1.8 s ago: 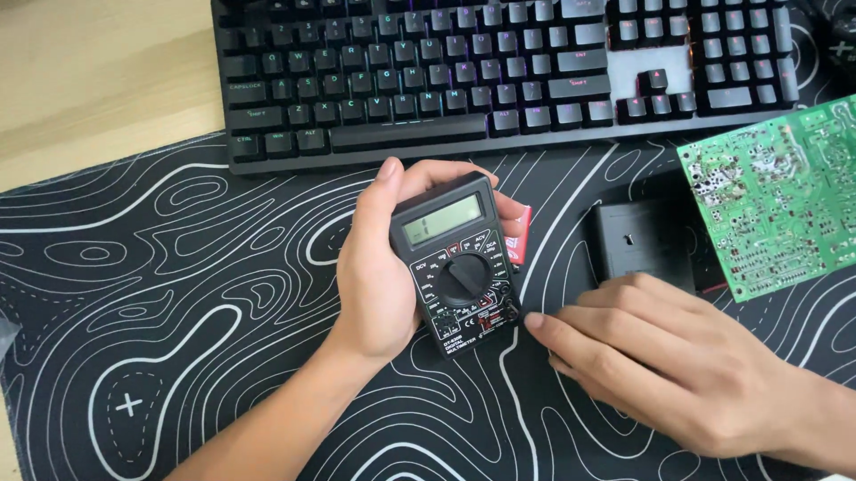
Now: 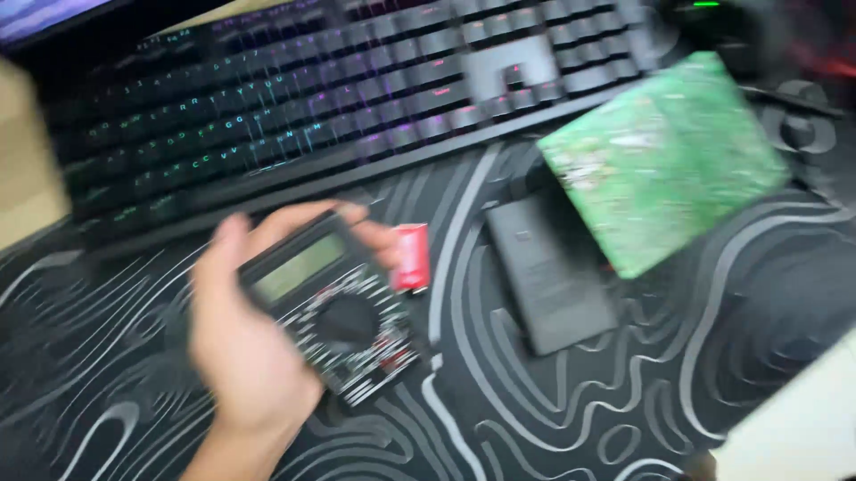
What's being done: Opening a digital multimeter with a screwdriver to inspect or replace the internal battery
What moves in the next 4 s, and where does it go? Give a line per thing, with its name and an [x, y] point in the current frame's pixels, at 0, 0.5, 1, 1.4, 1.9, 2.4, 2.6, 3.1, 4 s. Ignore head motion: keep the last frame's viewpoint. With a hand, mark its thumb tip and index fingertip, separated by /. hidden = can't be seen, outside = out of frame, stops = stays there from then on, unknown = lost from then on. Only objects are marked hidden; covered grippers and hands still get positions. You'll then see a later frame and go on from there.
black digital multimeter: [334, 307] [326, 316] [333, 299] [341, 297] [344, 297] [346, 296] [348, 296] [348, 297] [359, 293]
thin metal screwdriver bit: hidden hidden [621, 350] [443, 345] [426, 343] [414, 347] [414, 347] [425, 343] [415, 346]

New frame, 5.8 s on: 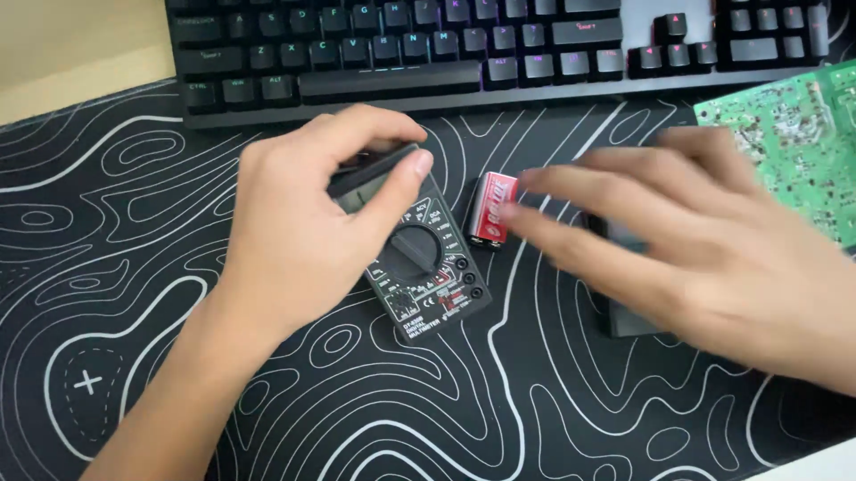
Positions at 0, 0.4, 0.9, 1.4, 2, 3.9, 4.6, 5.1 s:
black digital multimeter: [411, 246] [438, 231] [435, 243] [418, 252] [401, 242] [401, 242] [431, 218] [413, 230]
red 9V battery: [492, 208] [525, 257] [568, 300] [537, 313] [527, 313] hidden hidden [613, 292]
left hand: [423, 162]/[424, 143] [516, 294]/[471, 226] [532, 305]/[494, 278] [426, 349]/[426, 298] [475, 328]/[480, 325] [469, 317]/[398, 297] [337, 260]/[436, 225] [418, 324]/[444, 224]
right hand: [583, 256]/[525, 203] [530, 267]/[527, 228] [567, 340]/[563, 263] [550, 356]/[550, 285] [523, 357]/[498, 296] unknown

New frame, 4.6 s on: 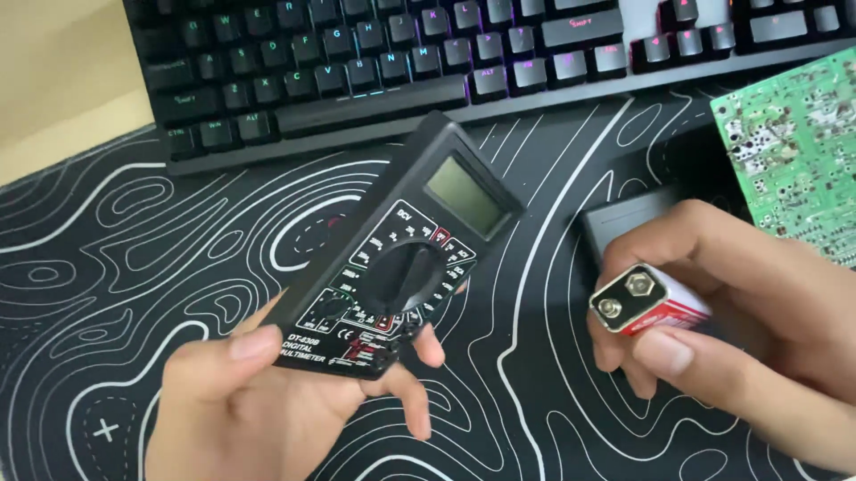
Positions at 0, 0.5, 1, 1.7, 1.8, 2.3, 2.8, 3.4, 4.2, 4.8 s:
black digital multimeter: [399, 261] [392, 261] [370, 283] stops
red 9V battery: hidden [617, 314] [585, 299] [562, 322] [559, 321] [530, 320] [528, 315] [537, 316] [549, 315] [543, 382]
left hand: [285, 330]/[404, 268] [409, 357]/[425, 253] [400, 320]/[369, 307] [427, 329]/[437, 279] [436, 329]/[434, 273] [450, 332]/[464, 295] [464, 333]/[479, 305] [469, 343]/[481, 311] [495, 377]/[501, 316] [474, 362]/[491, 332]

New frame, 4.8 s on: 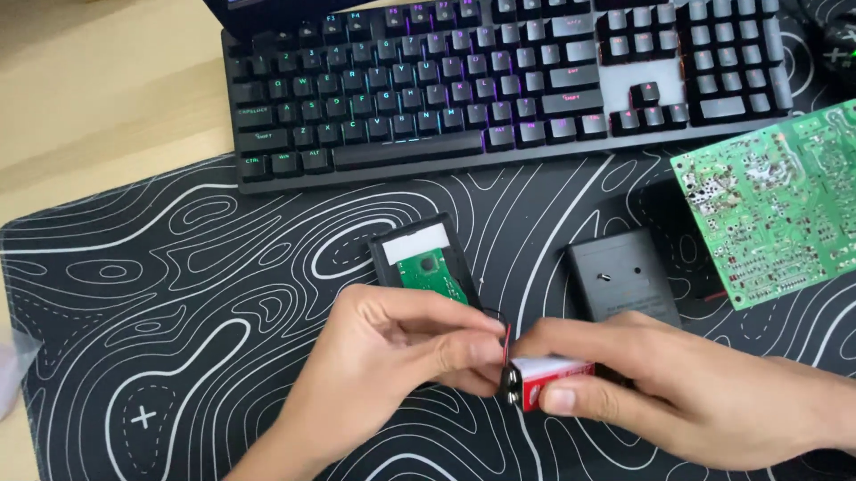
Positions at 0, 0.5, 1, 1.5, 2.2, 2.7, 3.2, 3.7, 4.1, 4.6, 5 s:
black digital multimeter: [427, 273] [427, 273] [427, 273] [427, 273] [427, 273] [427, 273] [432, 309] [427, 314] [477, 302] [468, 310] [461, 302]
red 9V battery: [551, 381] [558, 383] [560, 391] [562, 378] [564, 397] [566, 357] [589, 333] [578, 322] [549, 424] [487, 389] [475, 377]
left hand: [496, 352]/[509, 334] [508, 382]/[513, 365] [511, 402]/[516, 366] [514, 390]/[516, 363] [513, 401]/[516, 380] [473, 350]/[459, 362] [424, 273]/[409, 275] [371, 258]/[463, 260] [392, 252]/[509, 246] [388, 255]/[505, 245] [385, 256]/[499, 251]
right hand: [543, 393]/[536, 411] [551, 395]/[533, 412] [555, 401]/[543, 411] [551, 389]/[532, 408] [554, 411]/[549, 419] [549, 387]/[570, 376] [568, 361]/[549, 330] [574, 366]/[538, 329] [545, 442]/[552, 379] [516, 408]/[497, 370] [526, 394]/[489, 360]

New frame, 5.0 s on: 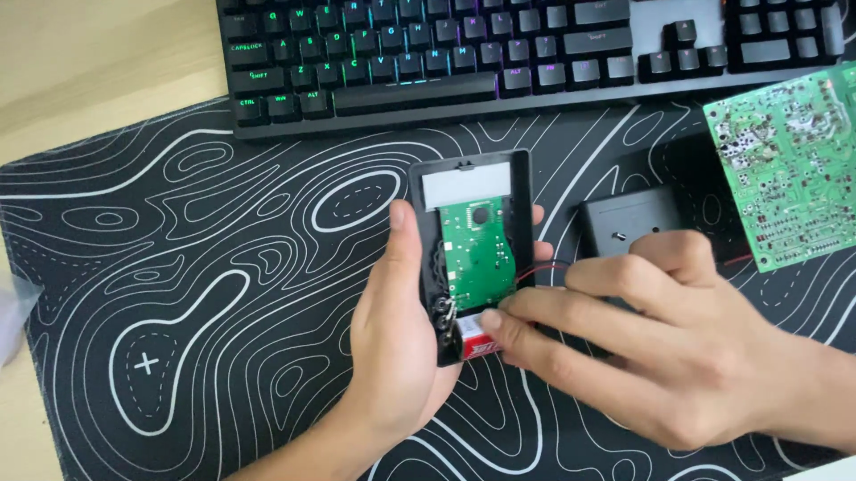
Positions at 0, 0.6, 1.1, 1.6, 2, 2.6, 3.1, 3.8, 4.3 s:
red 9V battery: [487, 335] [492, 337] [493, 340] [493, 338] [505, 357] [505, 351] [505, 347] [570, 315] [520, 377]
left hand: [395, 208]/[516, 207] [393, 213]/[507, 204] [394, 218]/[519, 215] [390, 220]/[505, 207] [387, 228]/[521, 220] [383, 224]/[525, 217] [387, 223]/[527, 215] [386, 217]/[519, 207] [382, 230]/[537, 221]
right hand: [540, 354]/[502, 319] [528, 352]/[500, 306] [523, 358]/[504, 312] [525, 357]/[510, 314] [535, 375]/[517, 331] [519, 371]/[514, 325] [514, 366]/[513, 333] [572, 344]/[560, 282] [530, 396]/[533, 357]

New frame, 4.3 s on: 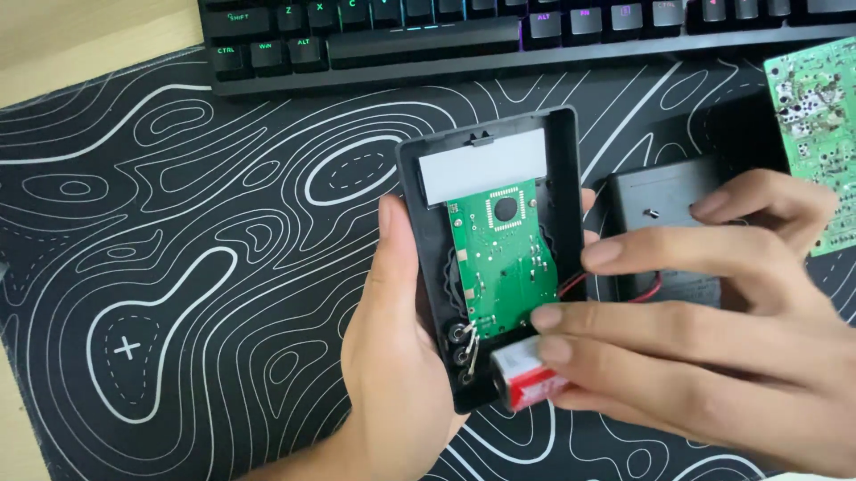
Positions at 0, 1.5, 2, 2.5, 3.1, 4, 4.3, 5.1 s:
black digital multimeter: [498, 258] [540, 200] [510, 180] [474, 176] [474, 169] [487, 178] [483, 180] [487, 186]
red 9V battery: [538, 371] [561, 290] [558, 262] [539, 250] [529, 241] [534, 244] [530, 249] [538, 251]
left hand: [384, 206]/[562, 197] [550, 276]/[545, 180] [551, 271]/[555, 204] [524, 256]/[518, 198] [532, 252]/[525, 198] [545, 263]/[536, 206] [539, 271]/[534, 217] [549, 273]/[548, 230]
right hand: [548, 392]/[554, 351] [570, 309]/[579, 278] [579, 285]/[590, 230] [595, 279]/[579, 222] [587, 274]/[594, 212] [581, 257]/[560, 214] [579, 266]/[579, 225] [594, 270]/[588, 236]

